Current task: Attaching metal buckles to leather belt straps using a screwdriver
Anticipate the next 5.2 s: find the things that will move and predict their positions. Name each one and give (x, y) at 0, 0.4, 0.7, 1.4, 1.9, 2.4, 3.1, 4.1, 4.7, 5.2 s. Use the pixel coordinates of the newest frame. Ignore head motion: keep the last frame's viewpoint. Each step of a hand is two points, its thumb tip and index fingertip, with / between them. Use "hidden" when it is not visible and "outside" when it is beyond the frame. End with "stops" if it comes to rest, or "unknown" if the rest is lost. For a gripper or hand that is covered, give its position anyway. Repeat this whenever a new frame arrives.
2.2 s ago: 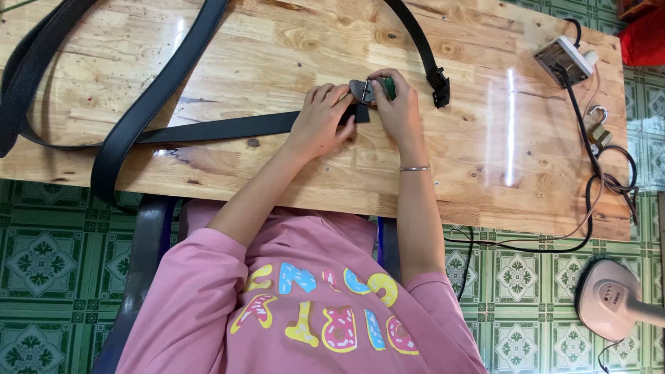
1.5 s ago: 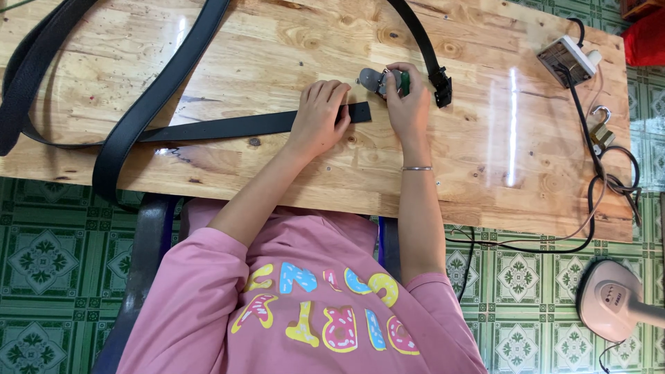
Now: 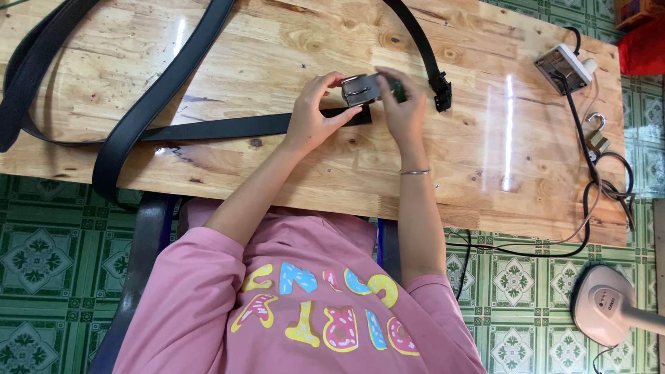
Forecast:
metal pin buckle: (355, 90) (356, 91) (358, 100) (366, 114) stops
oval leather tab with slot: (365, 89) (368, 87) (367, 92) (405, 71) (354, 87) (340, 87) outside outside outside outside
green-handled screwdriver: (398, 89) (404, 89) (395, 95) (424, 89) (380, 99) (400, 84) hidden (413, 44) stops
left hand: (358, 109)/(345, 80) (357, 110)/(345, 80) (363, 116)/(352, 88) (366, 128)/(358, 87) (348, 98)/(342, 80) (339, 90)/(338, 84) outside outside outside outside
right hand: (378, 78)/(377, 69) (385, 74)/(381, 68) (378, 80)/(376, 69) (410, 68)/(413, 57) (354, 85)/(356, 77) (396, 93)/(402, 63) outside outside outside outside

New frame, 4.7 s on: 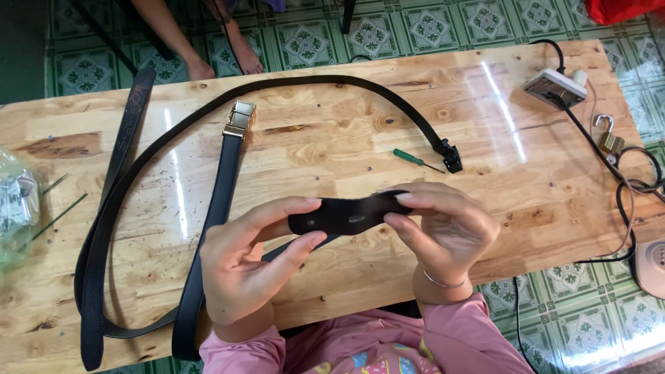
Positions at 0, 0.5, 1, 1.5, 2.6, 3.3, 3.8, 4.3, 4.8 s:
metal pin buckle: (382, 198) (382, 198) (382, 198) (381, 204) (332, 198) (284, 168) (308, 187) (313, 184) (316, 171)
oval leather tab with slot: (351, 215) (353, 213) (362, 230) (449, 201) (436, 177) (358, 193) (372, 168) (367, 184) (376, 183)
left hand: (322, 238)/(309, 206) (354, 237)/(333, 205) (362, 231)/(354, 208) (399, 229)/(391, 187) (352, 215)/(362, 217) (305, 183)/(308, 152) (344, 205)/(346, 190) (358, 225)/(372, 203) (357, 196)/(370, 185)
right hand: (388, 214)/(408, 197) (385, 216)/(401, 202) (382, 254)/(410, 227) (456, 194)/(465, 188) (419, 174)/(434, 159) (364, 209)/(364, 172) (376, 177)/(378, 147) (367, 199)/(366, 166) (376, 201)/(376, 164)

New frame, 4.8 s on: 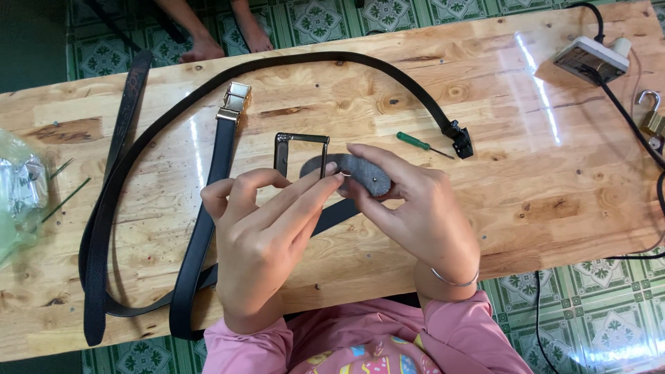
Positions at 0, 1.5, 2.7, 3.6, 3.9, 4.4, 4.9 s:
metal pin buckle: (301, 156) (344, 156) (325, 168) (331, 173) (323, 175) (325, 196) (323, 195)
oval leather tab with slot: (350, 170) (369, 171) (340, 171) (348, 187) (341, 180) (340, 195) (338, 196)
left hand: (325, 186)/(337, 173) (336, 191)/(335, 157) (310, 169)/(307, 152) (312, 185)/(318, 172) (310, 196)/(307, 171) (332, 229)/(301, 199) (323, 211)/(295, 206)
right hand: (355, 190)/(353, 149) (356, 180)/(357, 142) (345, 181)/(340, 162) (327, 199)/(338, 152) (343, 195)/(352, 154) (353, 214)/(365, 180) (347, 213)/(358, 192)

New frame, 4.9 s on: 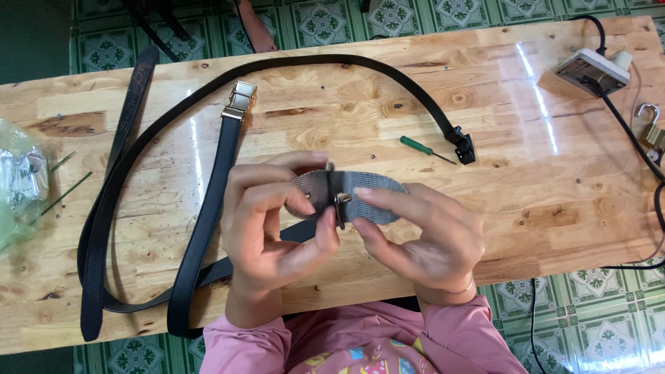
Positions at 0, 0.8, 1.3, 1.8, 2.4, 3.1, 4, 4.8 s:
black leather belt strap: (211, 272) (211, 272) (211, 272) (229, 268) (179, 297) (169, 296) stops
metal pin buckle: (336, 194) (342, 151) (379, 164) (446, 162) (432, 202) (409, 227) (405, 225) (401, 226)
oval leather tab with slot: (348, 196) (325, 182) (357, 189) (481, 159) (412, 185) (383, 217) (377, 214) (374, 216)
left hand: (333, 210)/(306, 204) (308, 208)/(307, 177) (339, 200)/(336, 192) (393, 208)/(374, 189) (325, 231)/(357, 218) (347, 241)/(340, 224) (346, 238)/(343, 202) (346, 239)/(342, 187)
right hand: (355, 214)/(368, 193) (344, 202)/(343, 185) (342, 208)/(356, 165) (493, 163)/(490, 146) (434, 171)/(428, 162) (390, 207)/(402, 191) (384, 203)/(392, 187) (381, 205)/(386, 189)

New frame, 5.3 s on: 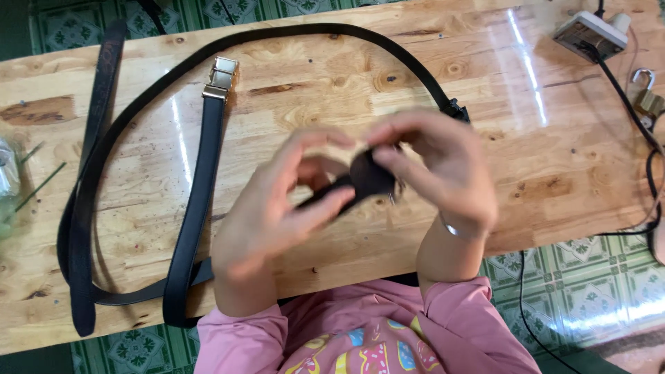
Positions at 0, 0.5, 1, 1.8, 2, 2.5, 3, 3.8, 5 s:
black leather belt strap: (202, 270) (221, 266) (228, 257) (231, 241) stops
metal pin buckle: (396, 187) (408, 172) (396, 149) (390, 141) (391, 139) (391, 140) (391, 141) (387, 141) (395, 140)
oval leather tab with slot: (370, 171) (382, 173) (372, 146) (372, 140) (369, 140) (373, 141) (371, 140) (374, 140) (386, 138)
small metal screw: (368, 134) (368, 134) (381, 116) (372, 132) (367, 135) (373, 132) (367, 141) (365, 143) hidden
left hand: (351, 195)/(349, 145) (377, 179)/(375, 153) (364, 154)/(361, 132) (360, 146)/(357, 127) (359, 145)/(358, 126) (360, 146)/(369, 134) stops
right hand: (379, 151)/(374, 135) (381, 134)/(379, 121) (377, 121)/(380, 112) (373, 138)/(371, 133) (369, 140)/(368, 135) (373, 142)/(371, 127) (368, 148)/(365, 134) (368, 150)/(373, 141) (376, 219)/(376, 206)

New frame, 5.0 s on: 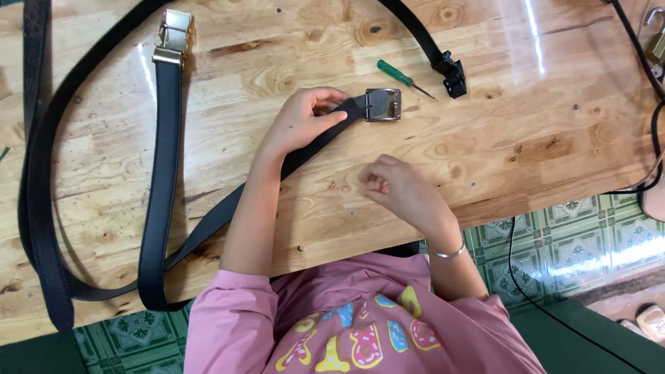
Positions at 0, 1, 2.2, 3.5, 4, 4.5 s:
metal pin buckle: (382, 105) (386, 137) (381, 126) (388, 129) (385, 116) (380, 109)
oval leather tab with slot: (372, 104) (364, 136) (368, 120) (363, 120) stops
left hand: (343, 116)/(352, 101) (352, 130)/(360, 110) (346, 127)/(348, 118) (351, 126)/(355, 119) (353, 124)/(356, 120) (356, 128)/(358, 124)
right hand: (364, 194)/(363, 181) (362, 116)/(355, 101) (367, 146)/(354, 96) (365, 126)/(362, 86) (363, 113)/(368, 63) (360, 109)/(358, 71)

